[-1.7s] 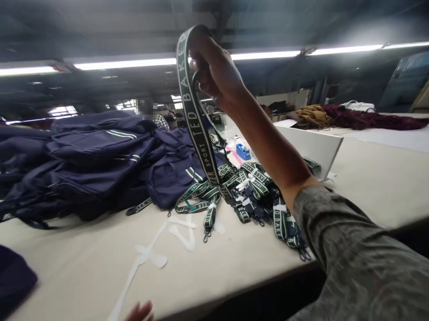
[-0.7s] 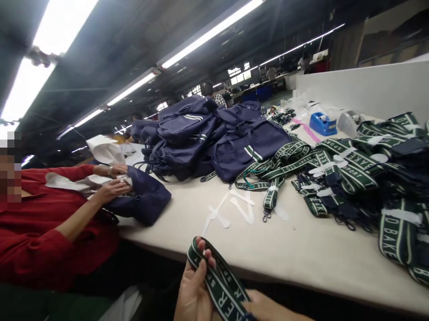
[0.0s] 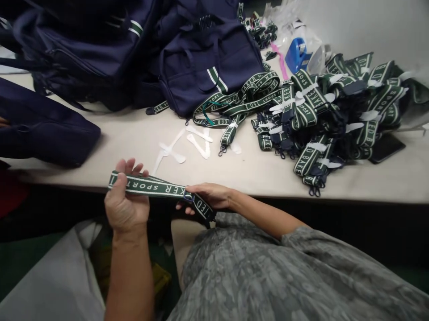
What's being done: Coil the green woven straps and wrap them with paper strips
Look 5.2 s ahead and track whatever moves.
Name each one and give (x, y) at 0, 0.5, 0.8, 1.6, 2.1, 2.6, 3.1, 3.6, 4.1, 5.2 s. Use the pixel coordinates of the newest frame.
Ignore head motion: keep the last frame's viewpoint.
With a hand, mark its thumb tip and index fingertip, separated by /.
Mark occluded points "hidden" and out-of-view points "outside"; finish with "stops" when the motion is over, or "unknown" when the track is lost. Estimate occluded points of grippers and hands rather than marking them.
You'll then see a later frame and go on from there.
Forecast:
green woven lettered strap: (161, 188) (168, 185) (169, 182) (185, 194) (198, 198) (196, 202) (194, 197) (199, 209) (179, 209) (181, 198)
left hand: (130, 173)/(128, 163) (146, 161)/(144, 155) (123, 160)/(134, 156) (154, 181)/(154, 180) (195, 213)/(180, 176) (183, 189)/(182, 183) (182, 192)/(195, 186) (198, 201)/(201, 197) (164, 201)/(173, 188) (188, 198)/(192, 188)
right hand: (186, 188)/(181, 202) (201, 198)/(196, 207) (203, 194)/(199, 205) (200, 199)/(194, 205) (203, 195)/(196, 200) (198, 197)/(203, 197) (187, 189)/(189, 168) (196, 192)/(198, 178) (193, 203)/(182, 203) (198, 201)/(196, 204)

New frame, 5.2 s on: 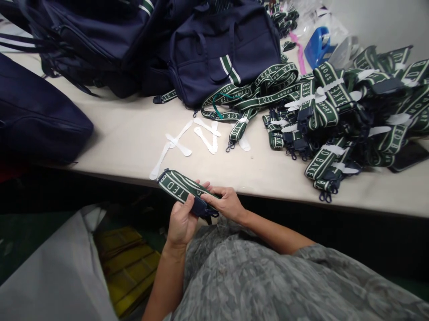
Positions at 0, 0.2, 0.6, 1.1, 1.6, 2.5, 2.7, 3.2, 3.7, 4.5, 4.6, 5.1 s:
green woven lettered strap: (186, 193) (186, 192) (194, 194) (201, 199) (175, 219) (175, 206) (192, 197) (193, 200) (196, 204) (213, 190) stops
white paper strip: (178, 144) (178, 144) (178, 144) (178, 144) (178, 144) (191, 162) (179, 188) (199, 194) (190, 200) (204, 196) (203, 194) (202, 183)
left hand: (193, 193)/(197, 183) (192, 193)/(198, 183) (205, 199)/(205, 192) (200, 195)/(208, 197) (177, 217)/(182, 216) (176, 206)/(181, 202) (193, 195)/(194, 192) (195, 199)/(199, 201) (197, 203)/(197, 201) (209, 201)/(208, 194) (207, 199)/(208, 193) (200, 185)/(200, 188)
right hand: (203, 197)/(201, 200) (202, 199)/(201, 204) (202, 194)/(197, 179) (186, 193)/(185, 186) (186, 158)/(186, 160) (180, 167)/(181, 170) (191, 185)/(200, 192) (204, 194)/(203, 189) (206, 202)/(202, 203) (205, 202)/(199, 205) (204, 198)/(198, 201) (205, 182)/(204, 187)

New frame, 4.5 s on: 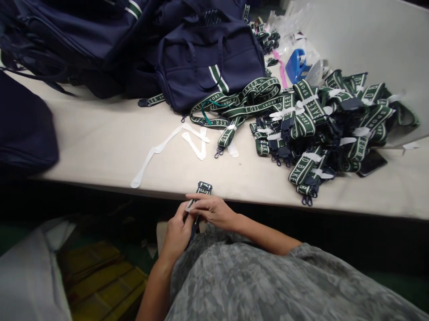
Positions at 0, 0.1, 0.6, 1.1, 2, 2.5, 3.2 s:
green woven lettered strap: (200, 198) (201, 195) (199, 198) (200, 194) (200, 191) (199, 190) (200, 186)
white paper strip: (191, 205) (190, 202) (189, 191) (191, 188) (192, 185) (192, 189) (195, 191)
left hand: (197, 210)/(195, 202) (194, 208)/(195, 201) (188, 193)/(187, 196) (187, 189)/(190, 190) (190, 189)/(192, 188) (189, 186)/(189, 190) (188, 187)/(187, 193)
right hand: (192, 212)/(186, 215) (191, 207)/(185, 210) (193, 189)/(191, 195) (190, 187)/(195, 190) (194, 185)/(191, 186) (196, 187)/(195, 185) (196, 189)/(201, 197)

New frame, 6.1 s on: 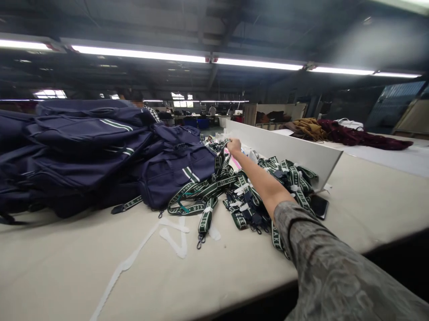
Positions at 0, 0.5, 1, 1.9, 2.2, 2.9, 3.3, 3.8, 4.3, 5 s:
green woven lettered strap: (222, 160) (240, 90) (217, 253) (177, 286) (178, 297) outside outside (198, 291) (211, 288) outside
right hand: (225, 141)/(224, 143) (239, 27)/(229, 29) (171, 169)/(166, 170) (200, 286)/(182, 271) outside/(169, 303) outside (174, 312)/outside (198, 211)/(182, 207) (236, 174)/(235, 164) (159, 283)/(140, 290)

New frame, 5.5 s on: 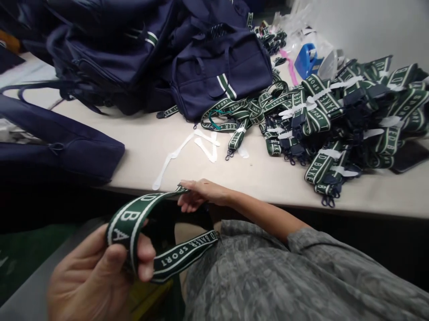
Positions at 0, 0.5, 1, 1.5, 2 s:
green woven lettered strap: (141, 218) (142, 209) (171, 215) (176, 218) (176, 215)
left hand: (120, 248)/(133, 242) (129, 213)/(129, 181) (139, 178)/(141, 170) (136, 183)/(140, 178) (133, 187)/(138, 179)
right hand: (179, 181)/(182, 204) (173, 218)/(161, 217) (183, 229)/(175, 226) (197, 227)/(187, 227) (199, 243)/(191, 230)

